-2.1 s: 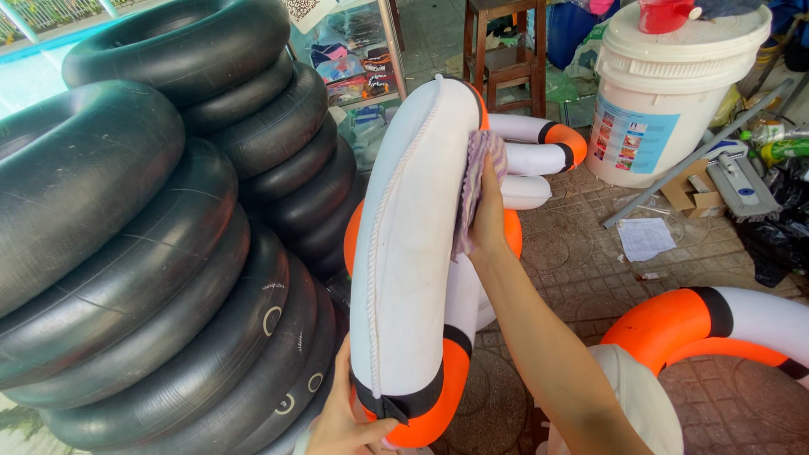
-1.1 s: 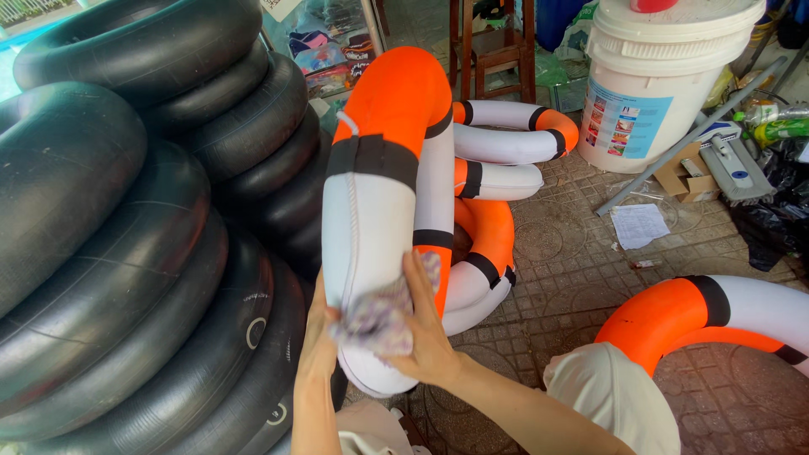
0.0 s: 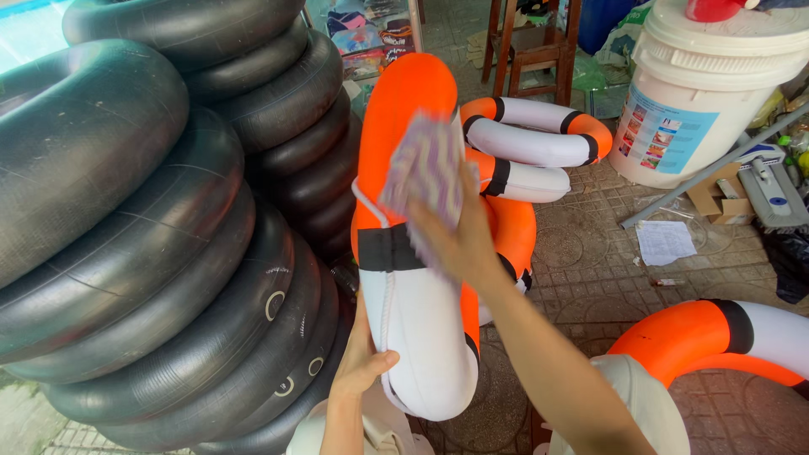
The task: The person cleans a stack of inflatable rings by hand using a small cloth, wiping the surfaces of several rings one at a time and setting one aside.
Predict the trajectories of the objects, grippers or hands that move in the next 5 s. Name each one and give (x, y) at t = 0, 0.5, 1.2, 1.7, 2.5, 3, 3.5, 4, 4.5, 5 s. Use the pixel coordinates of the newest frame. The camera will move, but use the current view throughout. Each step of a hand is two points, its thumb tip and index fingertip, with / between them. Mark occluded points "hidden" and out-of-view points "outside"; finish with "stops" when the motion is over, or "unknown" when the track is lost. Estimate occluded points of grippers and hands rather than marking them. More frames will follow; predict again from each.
orange and white life ring: (417, 240) (422, 254) (440, 243) (457, 241) (456, 270) (491, 202) (510, 205) (447, 209) (460, 244) (450, 264)
purple striped cloth: (423, 174) (487, 161) (463, 264) (466, 270) (432, 313) (488, 246) (567, 207) (472, 265) (554, 331) (598, 271)
left hand: (396, 358)/(376, 279) (370, 387)/(364, 291) (372, 369)/(345, 280) (396, 391)/(353, 299) (400, 269)/(352, 185) (402, 310)/(340, 208) (382, 364)/(342, 311) (392, 372)/(418, 362) (340, 343)/(367, 328) (362, 359)/(379, 348)
right hand: (413, 211)/(445, 144) (461, 186)/(451, 188) (466, 253)/(448, 236) (454, 257)/(432, 256) (453, 264)/(444, 245) (464, 241)/(455, 224) (480, 227)/(466, 215) (425, 256)/(423, 225) (549, 270)/(536, 264) (577, 276)/(573, 283)

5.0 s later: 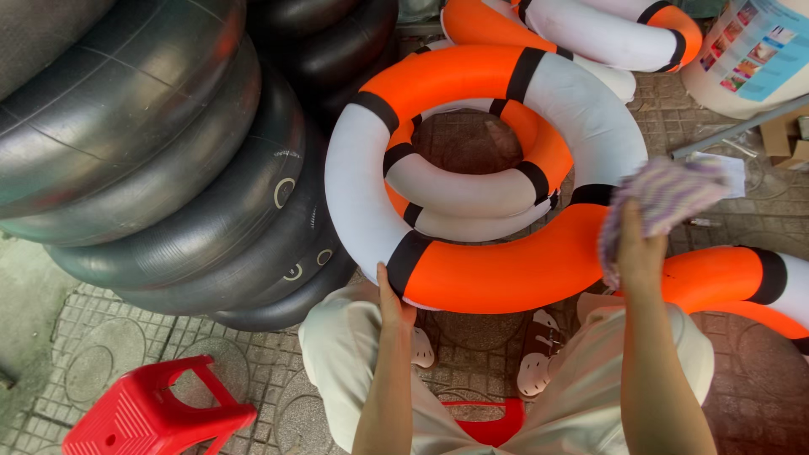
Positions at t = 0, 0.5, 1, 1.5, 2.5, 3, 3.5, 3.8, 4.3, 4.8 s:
orange and white life ring: (483, 179) (449, 158) (463, 149) (474, 190) (465, 207) (500, 117) (467, 241) (499, 211) (479, 210) (512, 215)
purple striped cloth: (660, 205) (423, 281) (404, 201) (521, 95) (467, 114) (565, 61) (494, 217) (603, 86) (618, 85) (633, 83)
left hand: (378, 267)/(395, 258) (392, 252)/(373, 233) (413, 252)/(363, 230) (454, 343)/(387, 268) (379, 288)/(400, 234) (359, 308)/(382, 237) (402, 189)/(405, 150) (386, 300)/(390, 224) (365, 305)/(369, 241) (368, 325)/(407, 222)
right hand: (634, 208)/(623, 216) (401, 310)/(390, 271) (401, 230)/(417, 177) (516, 74)/(490, 81) (453, 139)/(454, 61) (551, 85)/(495, 79) (469, 225)/(455, 203) (570, 97)/(573, 69) (590, 113)/(657, 33) (672, 87)/(615, 47)

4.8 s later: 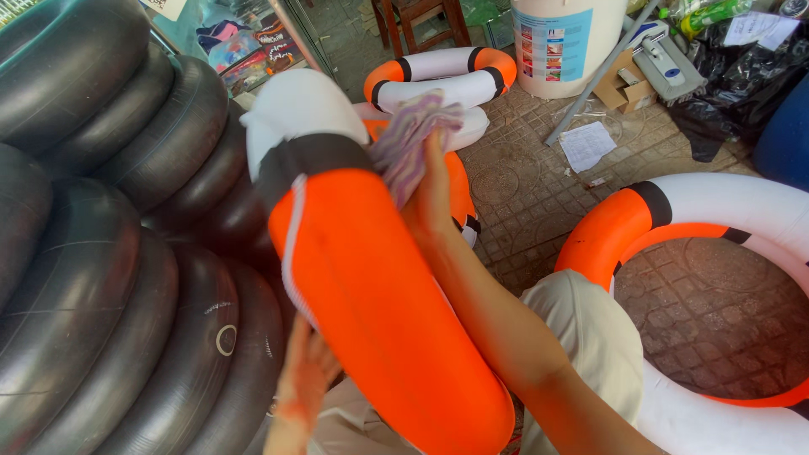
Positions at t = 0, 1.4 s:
orange and white life ring: (373, 265) (352, 261)
purple striped cloth: (411, 142) (357, 232)
left hand: (278, 406)/(309, 305) (295, 386)/(309, 288)
right hand: (430, 136)/(389, 124) (345, 183)/(348, 150)

